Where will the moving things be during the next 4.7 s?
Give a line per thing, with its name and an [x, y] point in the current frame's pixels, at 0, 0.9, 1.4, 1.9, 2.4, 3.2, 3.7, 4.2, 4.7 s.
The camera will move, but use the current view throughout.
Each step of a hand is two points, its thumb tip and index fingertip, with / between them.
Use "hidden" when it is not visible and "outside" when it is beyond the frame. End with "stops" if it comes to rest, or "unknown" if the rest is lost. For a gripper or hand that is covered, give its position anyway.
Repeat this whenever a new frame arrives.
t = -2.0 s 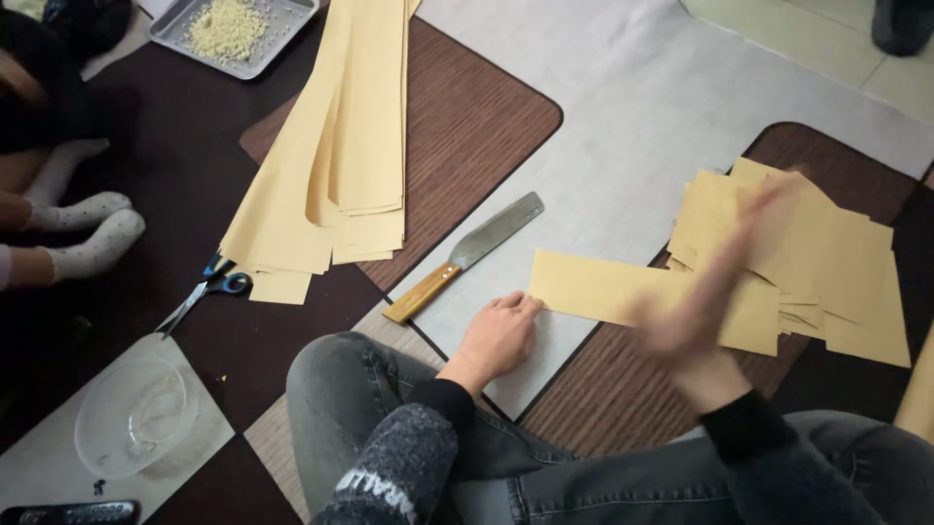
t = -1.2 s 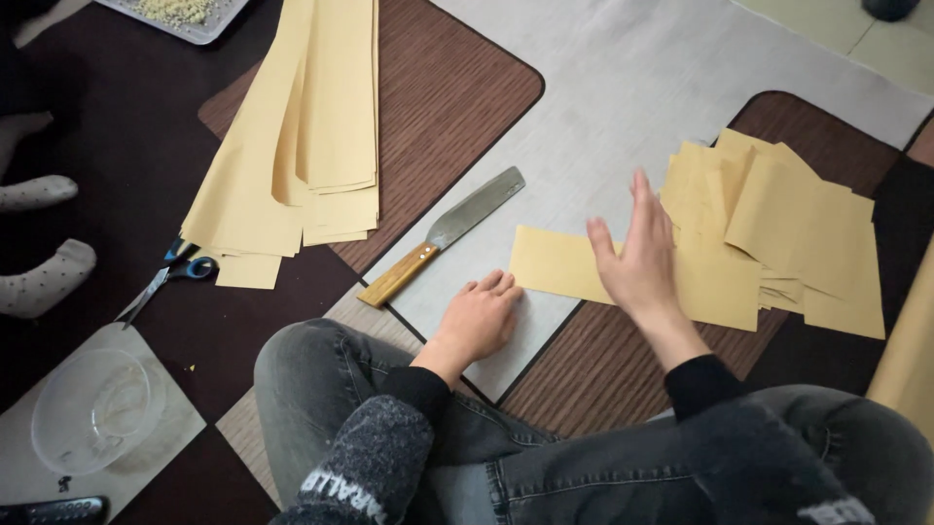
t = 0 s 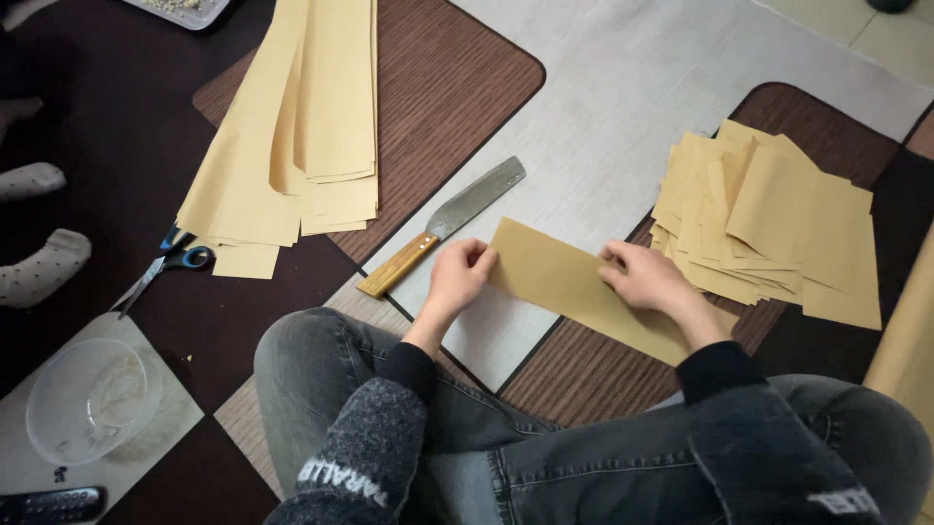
yellow paper strip: [601, 296] [609, 314] [624, 302] [629, 280] [619, 293] [620, 291] [625, 289] [641, 275] [657, 267]
knife with wooden handle: [442, 225] [442, 225] [442, 225] [442, 225] [442, 225] [442, 225] [449, 222] [448, 214] [466, 201]
left hand: [495, 254]/[491, 257] [522, 261]/[526, 262] [498, 251]/[492, 227] [489, 227]/[475, 204] [525, 251]/[525, 263] [523, 247]/[524, 266] [464, 243]/[450, 223] [434, 249]/[421, 214] [452, 241]/[431, 209]
right hand: [601, 278]/[606, 270] [578, 297]/[587, 297] [601, 288]/[610, 291] [634, 267]/[638, 269] [602, 286]/[606, 286] [604, 279]/[612, 282] [614, 271]/[620, 270] [641, 244]/[638, 251] [669, 236]/[660, 242]

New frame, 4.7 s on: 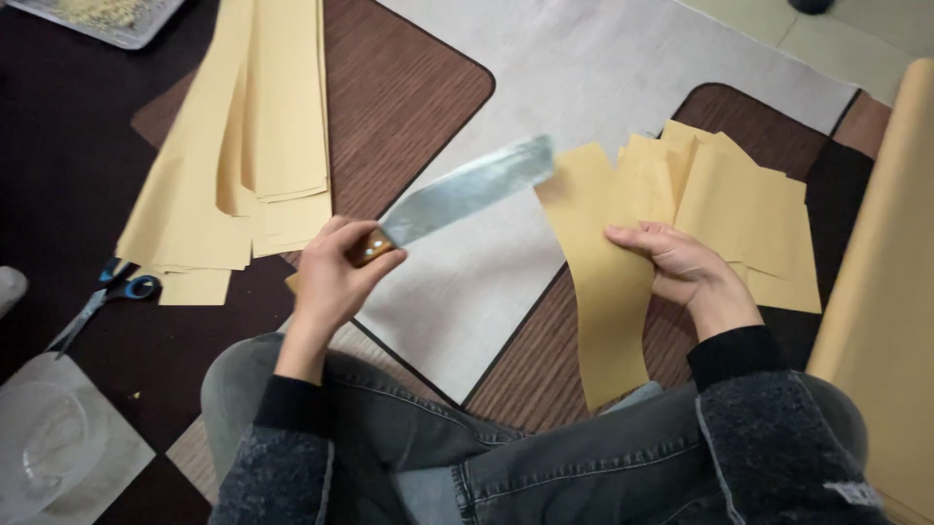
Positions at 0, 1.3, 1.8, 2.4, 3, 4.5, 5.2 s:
yellow paper strip: [609, 271] [623, 268] [622, 269] [621, 267] [585, 284] [607, 269] [607, 274]
knife with wooden handle: [416, 219] [411, 233] [409, 233] [407, 231] [472, 242] [436, 234] [429, 235]
left hand: [406, 258]/[382, 227] [393, 271]/[376, 239] [393, 273]/[377, 240] [390, 272]/[375, 240] [456, 276]/[444, 246] [423, 271]/[407, 240] [412, 273]/[398, 239]
right hand: [622, 237]/[614, 243] [639, 235]/[628, 241] [638, 233]/[628, 242] [635, 234]/[625, 242] [585, 261]/[590, 263] [610, 247]/[614, 249] [609, 251]/[613, 254]

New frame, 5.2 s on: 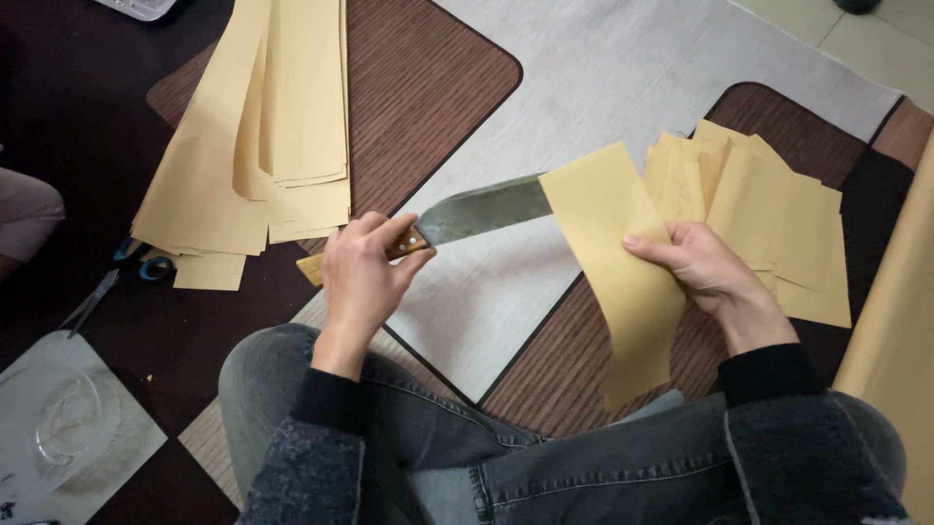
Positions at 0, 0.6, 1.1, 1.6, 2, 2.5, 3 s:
yellow paper strip: [626, 271] [598, 286] [601, 287] [613, 277] [588, 294] [593, 292] [599, 283]
knife with wooden handle: [450, 220] [479, 230] [494, 237] [462, 221] [486, 234] [455, 224] [417, 189]
left hand: [428, 258]/[416, 223] [454, 262]/[445, 228] [467, 266]/[460, 231] [439, 255]/[429, 218] [463, 264]/[456, 226] [435, 259]/[424, 216] [410, 235]/[389, 203]
right hand: [631, 247]/[634, 251] [602, 264]/[607, 264] [602, 267]/[607, 266] [621, 262]/[625, 265] [592, 278]/[598, 281] [601, 277]/[607, 279] [603, 259]/[610, 264]

